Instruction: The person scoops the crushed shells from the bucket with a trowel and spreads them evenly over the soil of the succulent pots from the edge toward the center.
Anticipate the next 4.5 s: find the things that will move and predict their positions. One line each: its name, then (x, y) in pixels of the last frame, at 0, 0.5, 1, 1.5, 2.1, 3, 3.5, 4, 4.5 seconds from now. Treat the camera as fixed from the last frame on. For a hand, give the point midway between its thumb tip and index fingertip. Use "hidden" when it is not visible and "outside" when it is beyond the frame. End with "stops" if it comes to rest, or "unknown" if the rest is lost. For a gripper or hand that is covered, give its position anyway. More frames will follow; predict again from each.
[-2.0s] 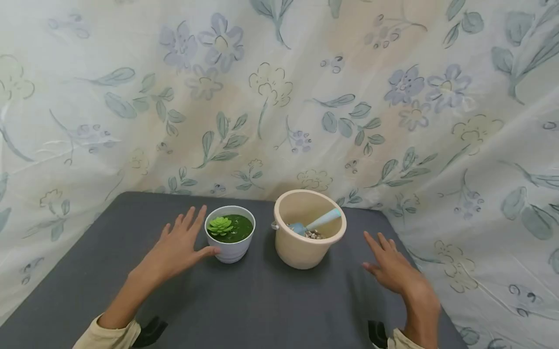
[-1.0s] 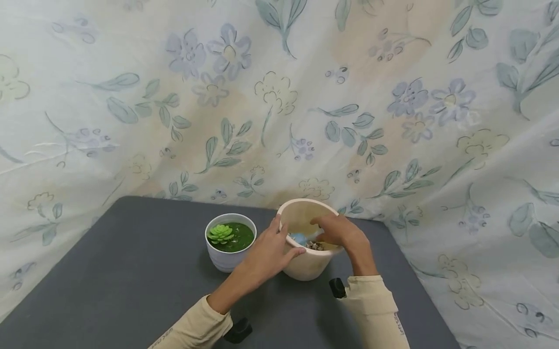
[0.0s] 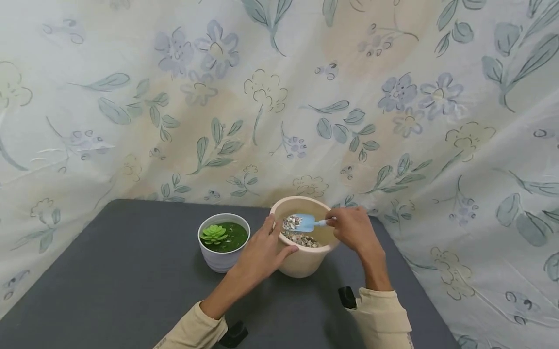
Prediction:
light blue trowel: (312, 223) (322, 219) (319, 214) (294, 220) (272, 222) (239, 237) (239, 234) (237, 227) (239, 226)
left hand: (290, 235) (287, 233) (260, 225) (220, 228) (202, 231) (214, 241) (210, 236) (216, 238) (216, 236)
right hand: (329, 223) (342, 219) (341, 216) (314, 221) (290, 221) (257, 231) (260, 225) (261, 213) (255, 213)

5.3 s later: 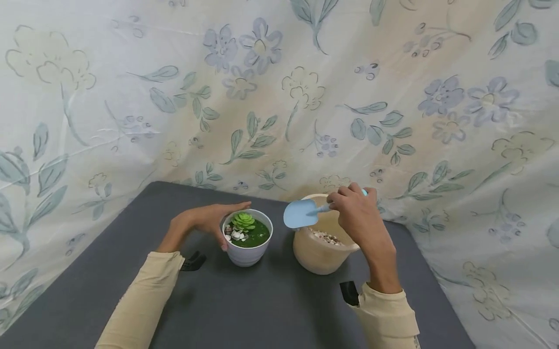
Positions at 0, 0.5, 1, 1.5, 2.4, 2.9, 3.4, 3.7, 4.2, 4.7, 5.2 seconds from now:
light blue trowel: (313, 211) (351, 218) (348, 223) (335, 234) (323, 230) (335, 223) (352, 223) (353, 218) (332, 214) (314, 209) (284, 214)
left hand: (241, 226) (263, 221) (315, 227) (317, 231) (316, 231) (317, 230) (316, 232) (306, 224) (267, 218) (252, 216) (239, 223)
right hand: (332, 206) (372, 214) (365, 219) (348, 228) (348, 229) (353, 221) (372, 221) (375, 219) (355, 212) (336, 209) (304, 210)

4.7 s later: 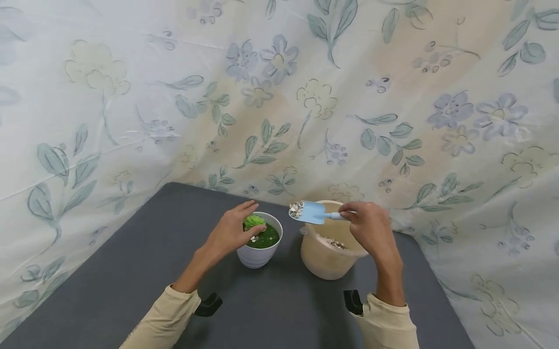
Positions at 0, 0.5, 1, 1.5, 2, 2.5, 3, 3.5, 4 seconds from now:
light blue trowel: (322, 213) (294, 217) (269, 221) (268, 214) (282, 210) (309, 216) (354, 224) (348, 236) (336, 241)
left hand: (263, 217) (251, 223) (248, 230) (246, 227) (245, 225) (243, 225) (279, 218) (319, 229) (319, 232)
right hand: (344, 214) (313, 214) (284, 216) (282, 209) (299, 206) (327, 213) (374, 224) (364, 233) (351, 235)

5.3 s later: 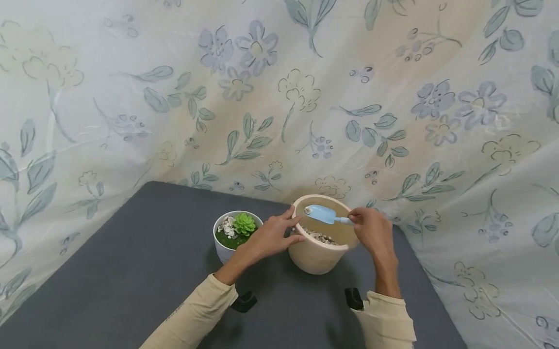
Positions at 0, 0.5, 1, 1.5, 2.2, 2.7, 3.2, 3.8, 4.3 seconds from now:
light blue trowel: (332, 216) (336, 220) (331, 211) (309, 206) (272, 212) (249, 213) (250, 209) (334, 215) (325, 237)
left hand: (305, 228) (306, 228) (290, 222) (259, 214) (236, 220) (227, 227) (226, 228) (235, 210) (302, 224)
right hand: (352, 217) (356, 219) (351, 211) (331, 206) (293, 208) (265, 206) (269, 204) (356, 213) (346, 231)

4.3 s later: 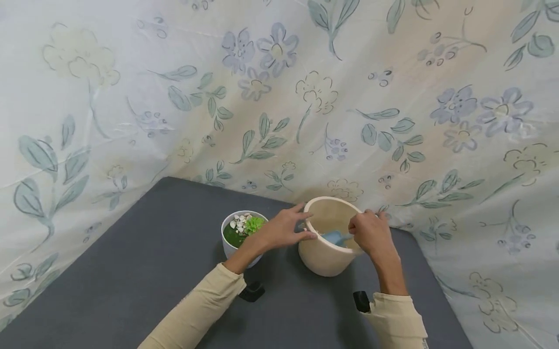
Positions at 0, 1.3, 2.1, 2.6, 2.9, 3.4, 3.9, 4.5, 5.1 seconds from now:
light blue trowel: (338, 239) (343, 220) (335, 215) (316, 216) (305, 215) (282, 213) (261, 217) (268, 205) (343, 212)
left hand: (316, 225) (315, 222) (293, 215) (276, 213) (264, 212) (242, 219) (237, 227) (236, 227) (254, 217)
right hand: (360, 234) (364, 222) (357, 217) (337, 217) (325, 215) (302, 212) (277, 211) (288, 202) (364, 211)

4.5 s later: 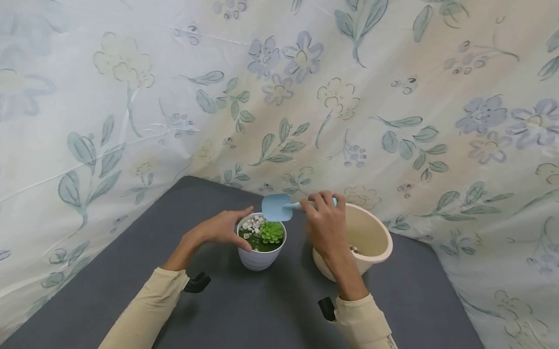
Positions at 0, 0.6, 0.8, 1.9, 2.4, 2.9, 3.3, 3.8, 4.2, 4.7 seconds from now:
light blue trowel: (287, 207) (363, 217) (370, 231) (347, 242) (357, 231) (362, 226) (350, 222) (325, 217) (304, 213) (284, 214)
left hand: (254, 227) (273, 218) (310, 216) (335, 233) (334, 232) (331, 231) (315, 223) (289, 218) (264, 218) (249, 227)
right hand: (308, 204) (384, 217) (392, 229) (361, 239) (379, 232) (384, 229) (373, 223) (346, 218) (324, 212) (302, 213)

